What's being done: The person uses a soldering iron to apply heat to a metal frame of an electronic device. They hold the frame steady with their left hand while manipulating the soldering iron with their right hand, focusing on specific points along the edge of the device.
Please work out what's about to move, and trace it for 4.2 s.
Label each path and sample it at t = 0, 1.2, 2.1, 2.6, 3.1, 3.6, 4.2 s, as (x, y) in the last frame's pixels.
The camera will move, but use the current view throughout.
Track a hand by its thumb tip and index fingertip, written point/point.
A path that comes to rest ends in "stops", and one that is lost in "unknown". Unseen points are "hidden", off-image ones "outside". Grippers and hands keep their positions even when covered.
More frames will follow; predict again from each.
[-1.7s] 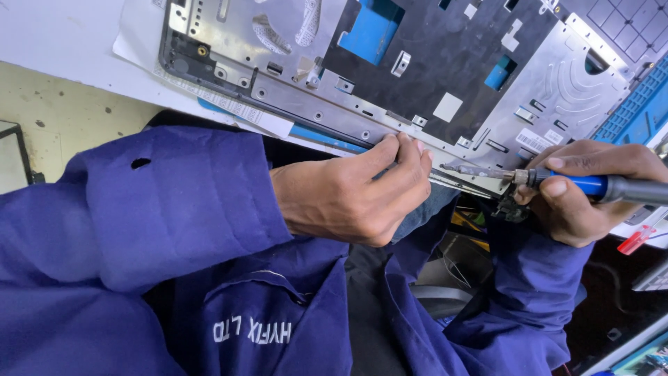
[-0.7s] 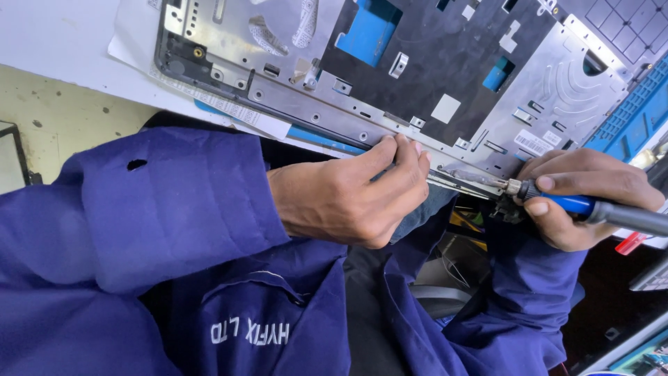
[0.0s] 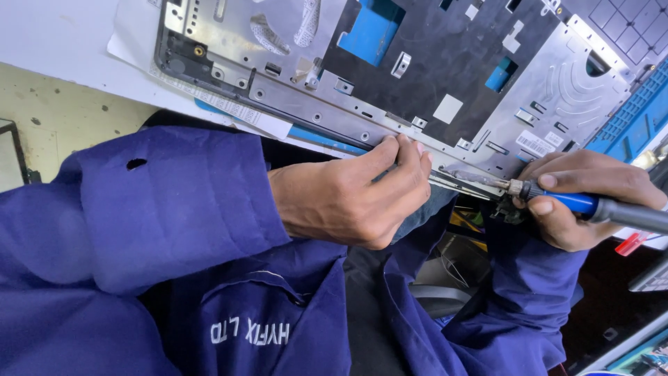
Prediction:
blue and grey soldering iron: (586, 205) (594, 200) (590, 197) (596, 196) (596, 197) (597, 199) (589, 202)
right hand: (531, 200)/(551, 181) (542, 197)/(557, 181) (537, 195)/(553, 178) (548, 195)/(563, 176) (545, 192)/(561, 177) (547, 192)/(564, 180) (531, 202)/(554, 180)

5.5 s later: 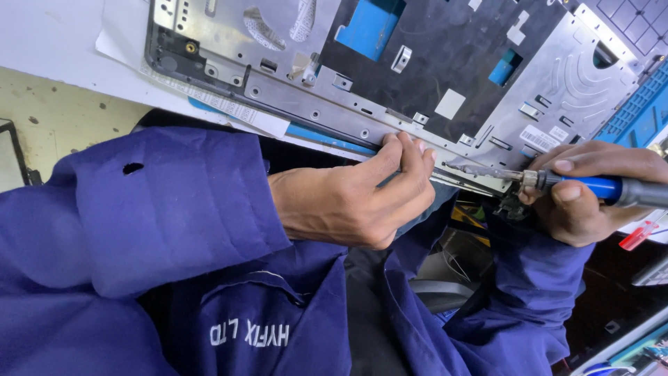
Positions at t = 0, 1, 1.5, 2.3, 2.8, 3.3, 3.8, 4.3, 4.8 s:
blue and grey soldering iron: (610, 189) (619, 182) (579, 182) (573, 180) (566, 182) (570, 181) (566, 183) (567, 184) (582, 186)
left hand: (414, 189)/(430, 150) (414, 187)/(432, 149) (441, 174)/(456, 154) (443, 170)/(458, 154) (442, 169)/(458, 155) (441, 169)/(456, 153) (442, 168)/(458, 153) (445, 164)/(460, 152) (443, 163)/(457, 153)
right hand: (560, 190)/(571, 170) (559, 203)/(582, 166) (521, 186)/(537, 160) (520, 187)/(529, 156) (514, 186)/(522, 162) (518, 189)/(525, 161) (513, 185)/(523, 166) (517, 190)/(521, 168) (523, 197)/(539, 160)

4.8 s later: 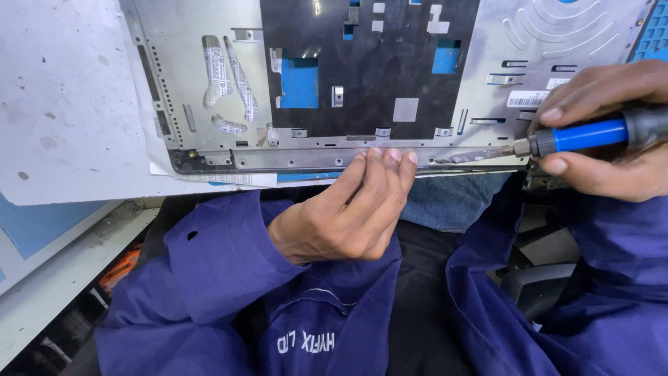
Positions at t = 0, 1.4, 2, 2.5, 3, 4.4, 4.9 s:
blue and grey soldering iron: (614, 132) (602, 141) (601, 141) (600, 142) (609, 139) (540, 206) (541, 219)
left hand: (397, 168)/(410, 154) (394, 166)/(408, 152) (395, 173)/(411, 154) (396, 176)/(411, 154) (396, 173)/(409, 156) (495, 249)/(519, 209) (486, 241)/(498, 206)
right hand: (546, 163)/(547, 119) (533, 169)/(537, 132) (533, 165)/(534, 128) (537, 164)/(538, 129) (538, 164)/(543, 129) (492, 205)/(512, 186) (492, 213)/(503, 202)

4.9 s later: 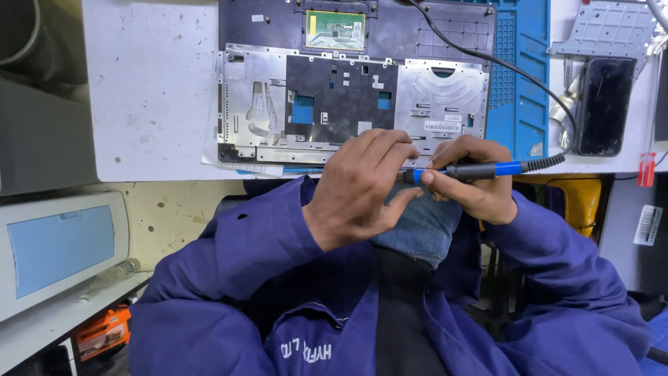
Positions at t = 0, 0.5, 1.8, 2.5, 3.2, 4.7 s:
blue and grey soldering iron: (449, 173) (450, 171) (482, 136) (482, 142) stops
left hand: (417, 186)/(415, 153) (417, 179)/(417, 159) (362, 165)/(369, 150) (354, 162)/(364, 150) stops
right hand: (421, 173)/(426, 167) (425, 169)/(432, 162) (459, 143)/(459, 136) (461, 153)/(459, 143) stops

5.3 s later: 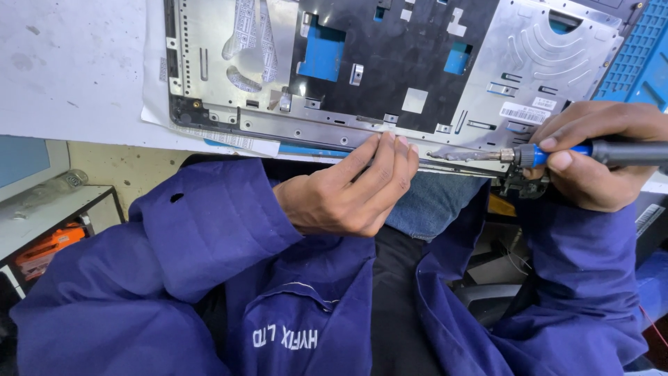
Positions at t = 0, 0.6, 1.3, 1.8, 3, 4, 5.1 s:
blue and grey soldering iron: (586, 153) (580, 155) (582, 156) (588, 154) (622, 144) (610, 163) (551, 148)
left hand: (400, 171)/(412, 146) (398, 171)/(411, 146) (400, 171)/(409, 146) (399, 171)/(412, 147) (408, 184)/(414, 169) (344, 174)/(357, 165) (346, 163)/(358, 139)
right hand: (548, 156)/(551, 144) (542, 157)/(546, 144) (545, 158)/(548, 149) (550, 154)/(556, 145) (593, 142)/(588, 140) (572, 161)/(571, 152) (517, 150)/(509, 141)

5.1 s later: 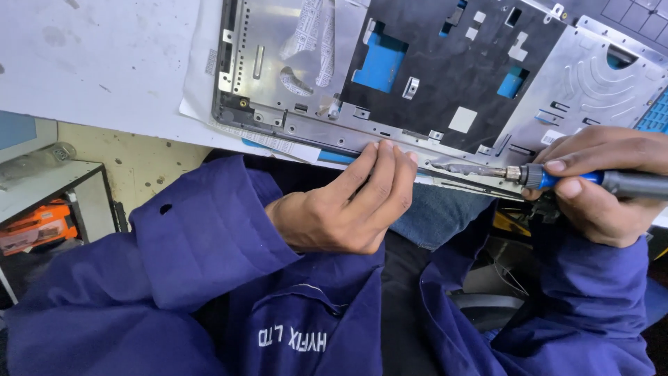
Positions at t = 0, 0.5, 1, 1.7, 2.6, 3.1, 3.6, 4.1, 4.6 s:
blue and grey soldering iron: (595, 181) (592, 178) (590, 175) (596, 177) (588, 181) (591, 179) (592, 178) (590, 177) (624, 202)
left hand: (400, 180)/(411, 155) (412, 171)/(416, 156) (404, 178)/(408, 156) (404, 174)/(406, 153) (403, 175)/(406, 153) (409, 170)/(407, 152) (405, 170)/(405, 153) (407, 171)/(406, 156) (410, 173)/(420, 172)
right hand: (558, 178)/(551, 169) (554, 175)/(555, 165) (554, 173)/(553, 161) (561, 177)/(555, 163) (552, 179)/(548, 167) (554, 175)/(551, 165) (553, 177)/(549, 164) (553, 174)/(553, 161) (584, 193)/(586, 179)

